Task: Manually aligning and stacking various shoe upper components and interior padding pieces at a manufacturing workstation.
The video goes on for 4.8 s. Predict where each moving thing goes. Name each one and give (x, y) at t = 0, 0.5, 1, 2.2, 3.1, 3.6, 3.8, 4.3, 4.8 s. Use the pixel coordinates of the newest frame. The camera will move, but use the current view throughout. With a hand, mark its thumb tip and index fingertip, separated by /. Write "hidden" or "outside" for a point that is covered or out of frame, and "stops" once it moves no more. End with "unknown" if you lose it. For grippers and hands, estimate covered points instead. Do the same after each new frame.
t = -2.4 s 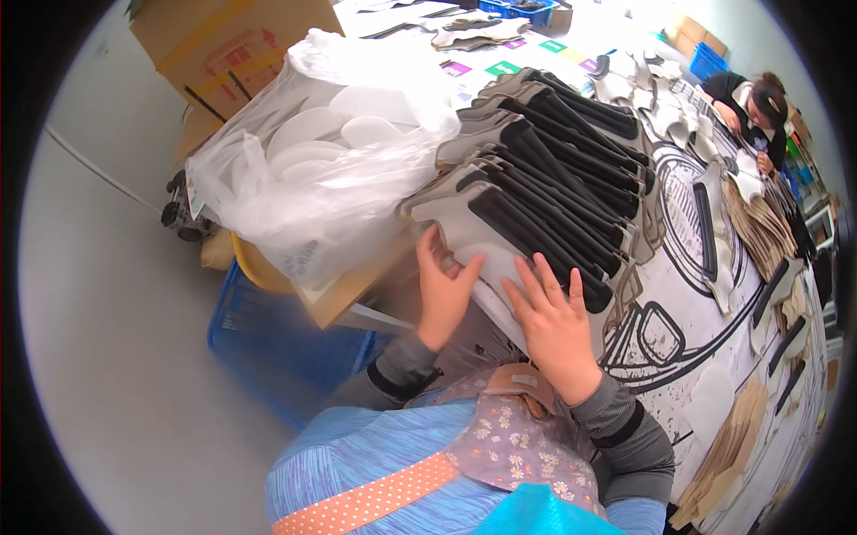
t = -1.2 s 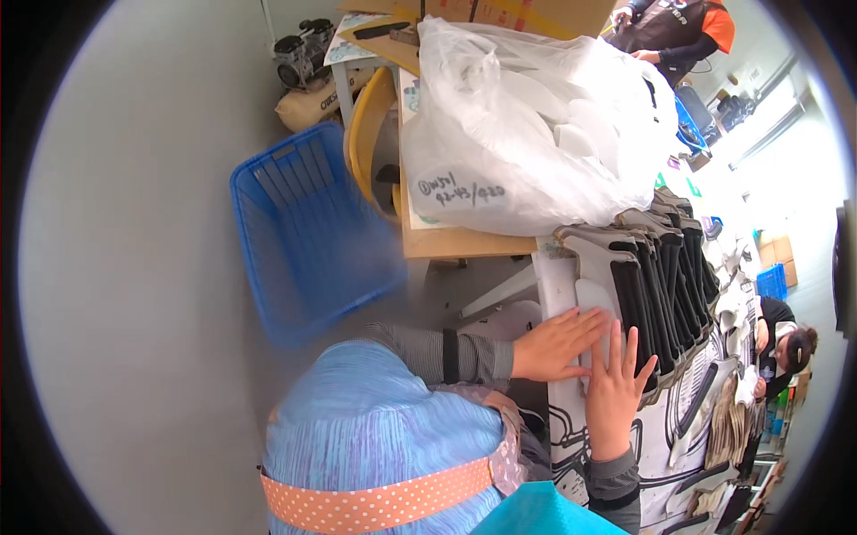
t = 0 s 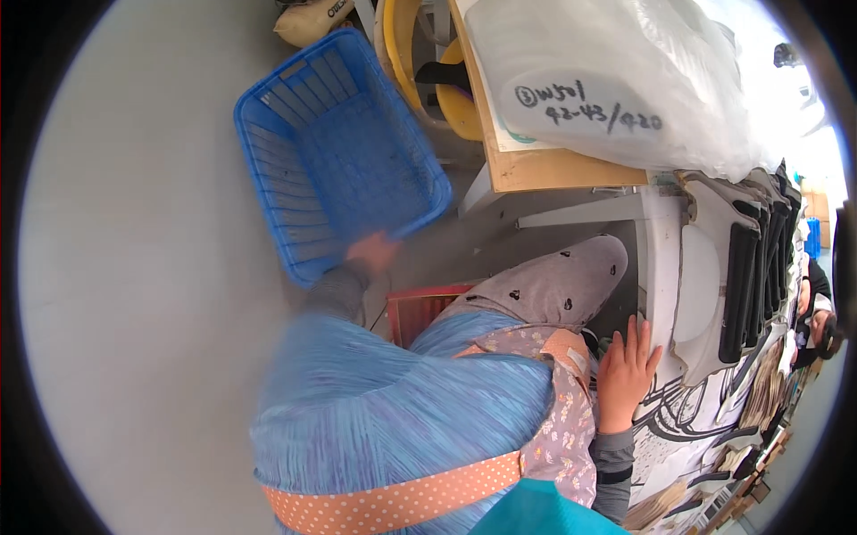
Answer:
blue plastic basket: (341, 154) (307, 176) (242, 219) stops
yellow chair: (428, 74) (428, 74) (435, 79) (265, 103) stops
purple plastic tub with black piece: (455, 78) (455, 78) (455, 78) (455, 78) (377, 59) outside outside outside hidden
left hand: (396, 243)/(375, 239) (335, 198)/(332, 203) (408, 26)/(407, 26) (335, 93)/(319, 77) (315, 70)/(317, 69) outside outside outside unknown

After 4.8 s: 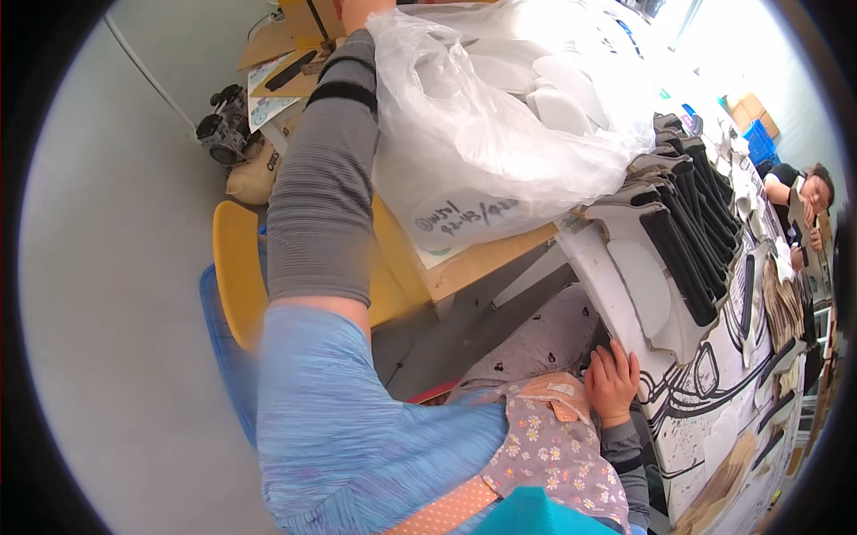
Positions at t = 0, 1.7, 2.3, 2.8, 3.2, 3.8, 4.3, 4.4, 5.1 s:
large stack of grey and black shoe uppers: (676, 241) (676, 241) (662, 222) (666, 221) (665, 218) (667, 224) (653, 243) (656, 235) (644, 264)
left hand: outside (609, 326)/(616, 314) (627, 334)/(638, 325) (631, 332)/(641, 322) (632, 333)/(641, 322) (620, 337)/(634, 325) (621, 341)/(625, 310) (628, 328)/(626, 291) (595, 366)/(614, 346)
right hand: (596, 366)/(597, 354) (748, 266)/(742, 263) (688, 152)/(685, 157) (694, 149)/(688, 156) (692, 151)/(688, 161) (704, 166)/(692, 168) (699, 203)/(684, 199) (702, 205)/(687, 199) (718, 257)/(704, 249)

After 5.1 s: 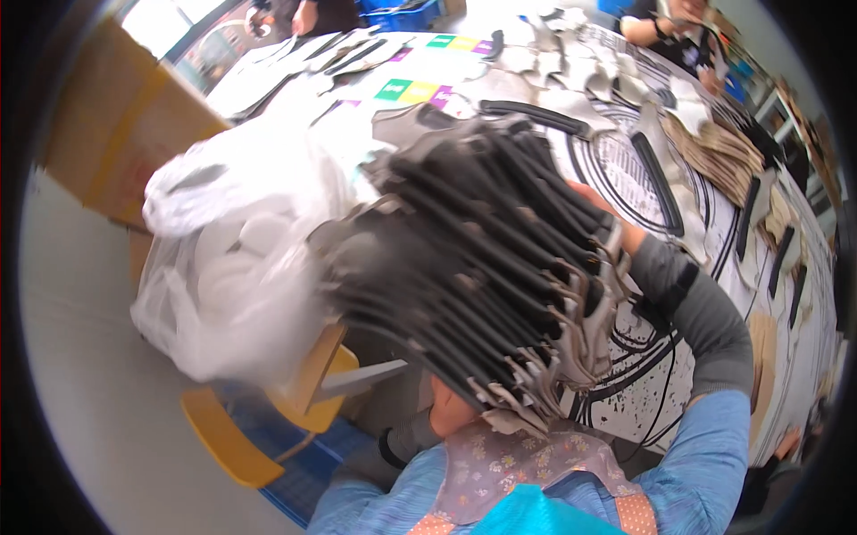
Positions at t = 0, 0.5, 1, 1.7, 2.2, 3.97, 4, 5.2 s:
large stack of grey and black shoe uppers: (469, 267) (548, 283) (419, 434) (216, 455) (258, 424) (295, 380) (296, 378) (284, 394)
left hand: (480, 389)/(489, 361) (505, 388)/(484, 328) (290, 522)/(212, 459) outside/(262, 529) (276, 519)/(273, 508) (269, 409)/(273, 405) (270, 409)/(274, 405) (285, 445)/(288, 444)
right hand: (568, 185)/(545, 190) (613, 311)/(578, 318) (588, 358)/(540, 375) (225, 403)/(222, 417) (290, 376)/(292, 376) (341, 366)/(340, 365) (341, 365)/(340, 364) (347, 414)/(363, 406)

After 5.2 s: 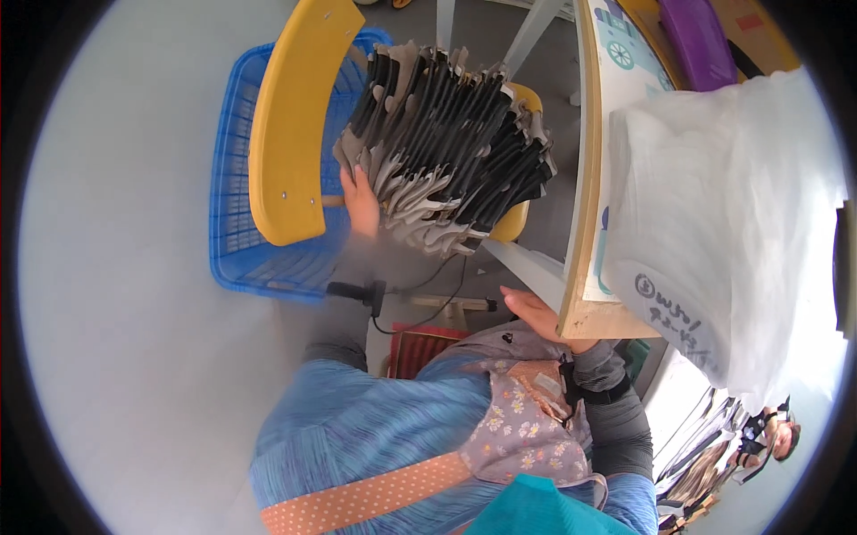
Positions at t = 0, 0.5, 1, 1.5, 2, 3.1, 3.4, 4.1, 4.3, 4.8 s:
large stack of grey and black shoe uppers: (449, 147) (445, 141) (478, 164) (478, 164) (478, 164) (478, 164) (478, 164) (478, 164) (478, 164) (473, 125)
small bunch of grey and black shoe uppers: (738, 410) (738, 410) (738, 410) (738, 410) (738, 410) (734, 322) (724, 349) (744, 419) (730, 435) (503, 283)
left hand: (355, 167)/(348, 161) (341, 122)/(353, 120) (473, 255)/(487, 230) (469, 218)/(495, 199) (479, 300)/(489, 272) (613, 439)/(613, 431) (631, 447)/(629, 441) (536, 413)/(530, 401) (493, 235)/(487, 228) (504, 212)/(506, 201)
right hand: (512, 298)/(506, 290) (515, 317)/(515, 299) (538, 337)/(541, 310) (556, 383)/(567, 353) (598, 440)/(617, 412) (723, 357)/(729, 359) (719, 372)/(716, 374) (728, 451)/(737, 438) (697, 464)/(714, 453) (523, 356)/(542, 335)

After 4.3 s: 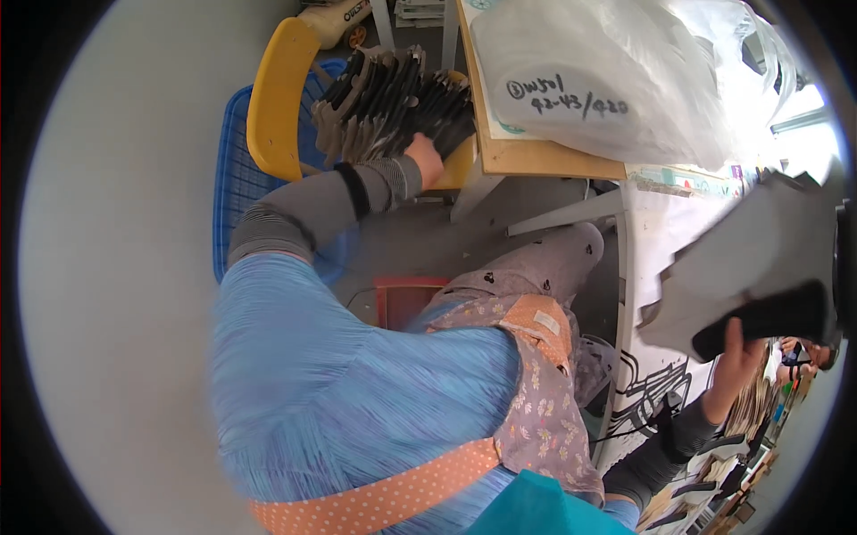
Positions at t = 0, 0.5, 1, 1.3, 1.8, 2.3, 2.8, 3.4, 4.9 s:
large stack of grey and black shoe uppers: (391, 107) (383, 101) (366, 101) (365, 98) (379, 99) (387, 107) hidden hidden hidden
small bunch of grey and black shoe uppers: (750, 274) (408, 169) (445, 168) (431, 153) (446, 142) hidden hidden hidden hidden
grey shoe upper with black collar: (748, 366) (748, 366) (748, 366) (748, 366) (748, 366) (748, 366) (748, 366) (739, 363) (642, 380)
left hand: (429, 185)/(423, 181) (439, 171)/(440, 164) (410, 135)/(413, 131) (406, 143)/(407, 137) (422, 164)/(425, 156) (464, 241)/(462, 235) (526, 285)/(552, 287) (652, 312)/(669, 308) (661, 273)/(660, 273)
right hand: (731, 322)/(744, 303) (466, 249)/(476, 223) (444, 186)/(457, 185) (434, 165)/(447, 164) (427, 179)/(449, 162) (448, 273)/(447, 270) (645, 364)/(641, 316) (724, 356)/(722, 356) (692, 384)/(695, 375)

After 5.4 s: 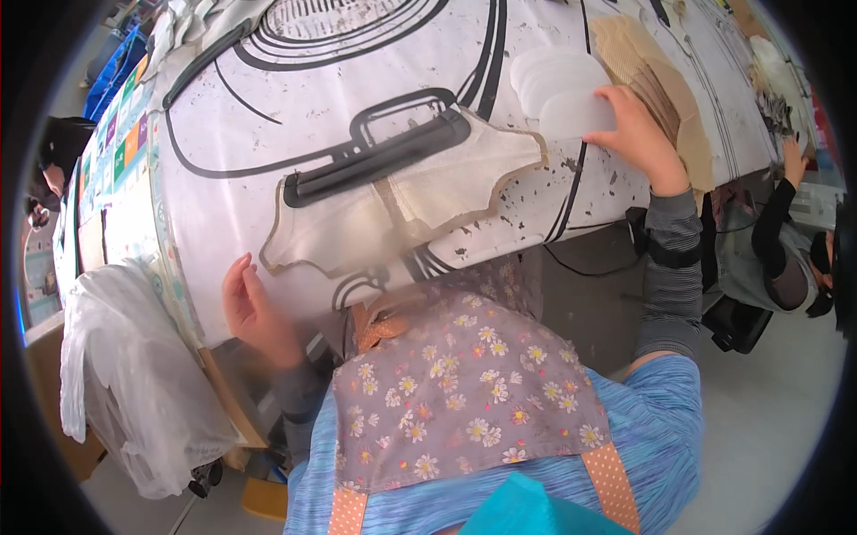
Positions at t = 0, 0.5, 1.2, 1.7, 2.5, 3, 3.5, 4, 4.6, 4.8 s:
grey shoe upper with black collar: (395, 194) (395, 194) (395, 194) (395, 194) (384, 187) stops
white half-oval padding piece: (576, 116) (589, 123) (400, 216) (402, 219) (398, 217) (399, 217) (409, 216) (406, 214) (393, 210) (394, 218)
left hand: (247, 273)/(245, 258) (298, 278)/(301, 267) (343, 258)/(316, 295) (358, 268)/(332, 299) (360, 265)/(341, 293) (361, 264)/(344, 291) (360, 262)/(343, 290) (354, 262)/(339, 288) (356, 262)/(338, 288) (314, 267)/(306, 298)
right hand: (592, 134)/(596, 96) (619, 122)/(626, 102) (457, 197)/(458, 190) (443, 213)/(452, 197) (441, 203)/(453, 189) (435, 200)/(446, 180) (499, 170)/(521, 170) (483, 186)/(497, 201) (420, 250)/(412, 231) (421, 253)/(392, 227)

